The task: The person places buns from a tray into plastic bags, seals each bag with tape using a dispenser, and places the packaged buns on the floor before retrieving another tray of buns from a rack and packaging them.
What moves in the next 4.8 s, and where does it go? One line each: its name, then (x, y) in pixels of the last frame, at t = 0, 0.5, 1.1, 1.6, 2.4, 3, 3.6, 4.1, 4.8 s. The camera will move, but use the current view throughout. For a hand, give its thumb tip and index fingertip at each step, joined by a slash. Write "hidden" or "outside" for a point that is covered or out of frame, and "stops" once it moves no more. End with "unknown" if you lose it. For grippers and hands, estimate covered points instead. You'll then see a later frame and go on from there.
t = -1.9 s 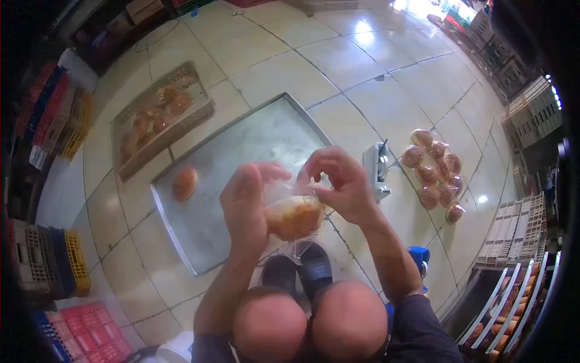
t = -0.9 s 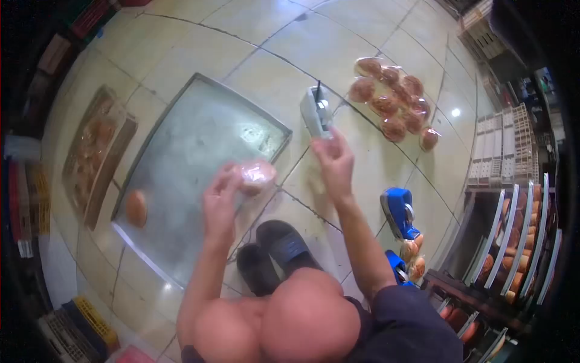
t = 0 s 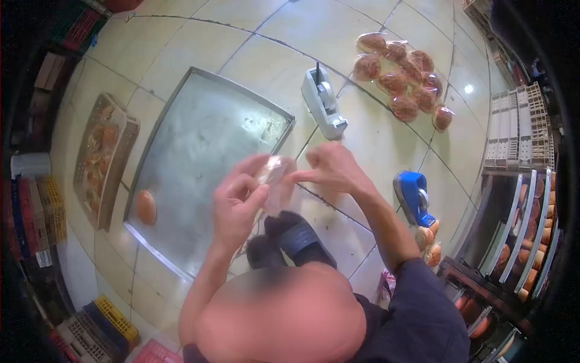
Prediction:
bun in clear plastic bag: (276, 184) (344, 184) (419, 128) (432, 127) stops
golden oval bun: (147, 207) (147, 207) (147, 207) (147, 207) (147, 207) (147, 207) (147, 207) (148, 220) (144, 218)
clear plastic bag: hidden hidden hidden hidden outside (142, 326) (174, 287) (180, 276) (182, 245)
left hand: (267, 191)/(267, 198) (270, 187)/(276, 184) (255, 341)/(268, 324) outside/(252, 355) outside (137, 323)/(134, 319) (168, 290)/(169, 288) (179, 289)/(180, 288) (185, 254)/(184, 253)
right hand: (298, 185)/(302, 180) (353, 169)/(342, 167) (411, 124)/(413, 131) (323, 318)/(312, 315) outside (108, 342)/(107, 326) (155, 192)/(160, 192) (151, 201)/(152, 206) (138, 187)/(141, 192)

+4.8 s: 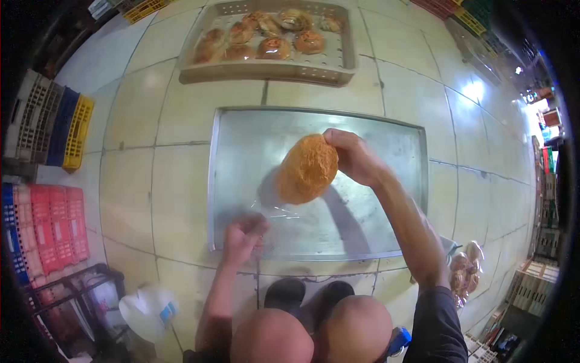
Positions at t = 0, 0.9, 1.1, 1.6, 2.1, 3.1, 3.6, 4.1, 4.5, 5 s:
golden oval bun: (307, 169) (428, 353) outside outside outside (432, 288) (440, 299) (431, 312) (440, 313) (450, 303)
clear plastic bag: (272, 214) outside outside outside (448, 361) (423, 284) (428, 299) (423, 311) (443, 314) (451, 304)
left hand: (264, 224)/(262, 221) (388, 273)/(403, 261) (382, 263)/(406, 274) (460, 305)/(460, 305) (452, 316)/(447, 313) (406, 269)/(404, 269) (417, 290)/(412, 290) (417, 287)/(413, 287) (395, 268)/(391, 264) outside
right hand: (330, 137)/(325, 142) (446, 260)/(435, 268) (440, 286)/(426, 284) (467, 305)/(471, 299) (439, 335)/(442, 331) (431, 266)/(431, 267) (437, 285)/(430, 284) (420, 303)/(411, 290) (425, 303)/(420, 293) (438, 303)/(439, 290)

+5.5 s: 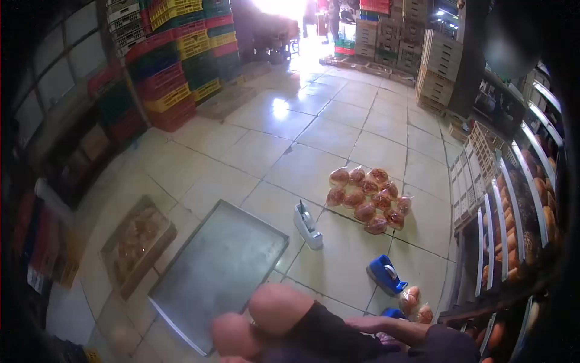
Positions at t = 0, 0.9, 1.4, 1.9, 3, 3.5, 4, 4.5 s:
stack of printed plastic bags: hidden hidden hidden hidden hidden hidden (394, 253) (418, 212)

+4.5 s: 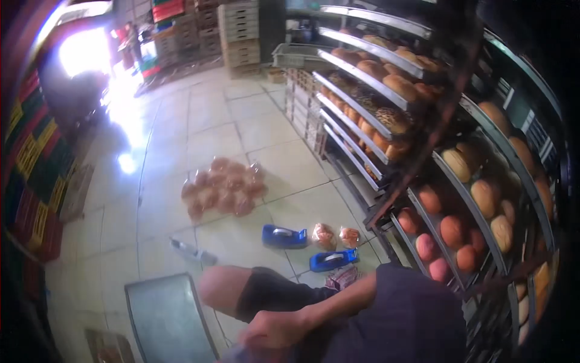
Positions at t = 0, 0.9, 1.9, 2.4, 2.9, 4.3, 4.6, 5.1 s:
metal tray of frosted buns: hidden hidden (290, 161) (217, 309) outside outside outside outside
golden oval bun: hidden hidden (312, 172) (243, 319) outside outside outside outside
stack of printed plastic bags: (249, 352) (360, 194) (332, 205) (293, 335) outside outside outside hidden
left hand: outside/(230, 362) (303, 149)/(305, 153) (251, 175)/(253, 180) (190, 357)/(198, 358) outside outside outside unknown
right hand: (253, 351)/(257, 351) (355, 171)/(350, 169) (336, 185)/(332, 181) (285, 331)/(280, 330) outside outside outside unknown

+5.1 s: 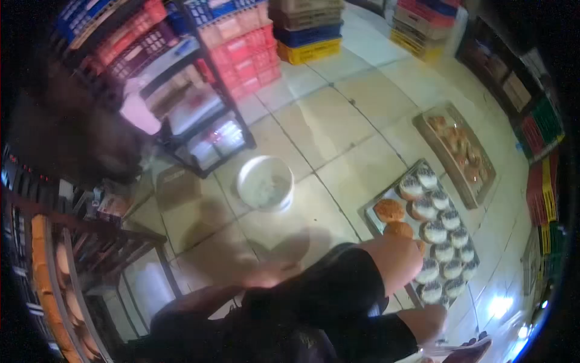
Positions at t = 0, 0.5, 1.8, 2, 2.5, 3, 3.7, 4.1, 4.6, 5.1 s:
stack of printed plastic bags: (458, 346) (444, 282) (434, 278) (393, 270) (391, 294) (426, 286) (381, 323) (377, 325) (362, 320) (366, 305)
stack of printed plastic bags: (195, 111) (190, 102) (195, 88) (255, 68) (400, 318) (444, 312) (384, 343) (387, 340) (384, 331) (384, 318)
left hand: (303, 250)/(304, 255) (208, 102)/(206, 97) (189, 99)/(191, 94) (209, 81)/(214, 79) (368, 362)/outside (417, 347)/(467, 301) (362, 351)/(381, 333) (397, 351)/(408, 340) (423, 321)/(432, 322) (430, 300)/(437, 302)
right hand: (485, 352)/(485, 341) (457, 279)/(454, 272) (466, 307)/(465, 303) (445, 284)/(441, 282) (428, 303)/(424, 301) (454, 318)/(454, 314) outside/(408, 358) (389, 362)/(407, 357) (423, 346)/(434, 340) (438, 327)/(444, 317)

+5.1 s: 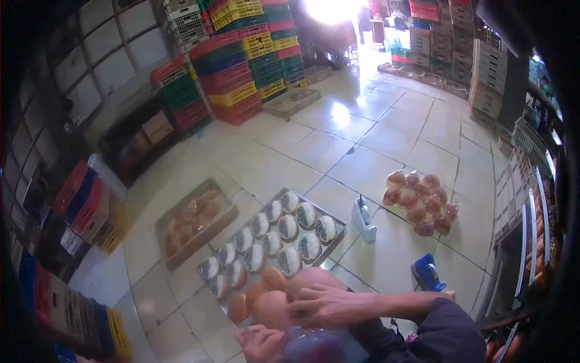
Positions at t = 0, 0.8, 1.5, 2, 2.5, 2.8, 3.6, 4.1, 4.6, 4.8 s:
metal tray of frosted buns: (270, 254) (270, 254) (270, 254) (270, 254) (270, 254) (269, 249) (257, 253) stops
golden oval bun: (274, 280) (274, 280) (274, 280) (274, 280) (274, 280) (274, 280) (272, 280) (268, 278) (253, 257) (253, 260)
stack of printed plastic bags: (322, 347) hidden hidden (295, 331) stops
stack of printed plastic bags: (322, 347) hidden hidden (295, 331) stops
clear plastic bag: hidden hidden outside (251, 307) (238, 244) (248, 254) (244, 311) (248, 310) (255, 294) (250, 280)
left hand: (282, 338)/(283, 331) outside outside (257, 314)/(252, 310) (237, 247)/(234, 246) (248, 250)/(245, 253) (240, 305)/(240, 309) (248, 307)/(248, 310) (253, 296)/(248, 290) (250, 283)/(245, 275)
right hand: (311, 323)/(299, 318) outside outside (271, 300)/(270, 292) (301, 207)/(301, 208) (321, 215)/(324, 217) (260, 266)/(265, 265) (260, 263)/(261, 266) (248, 237)/(246, 240) (249, 242)/(246, 244)

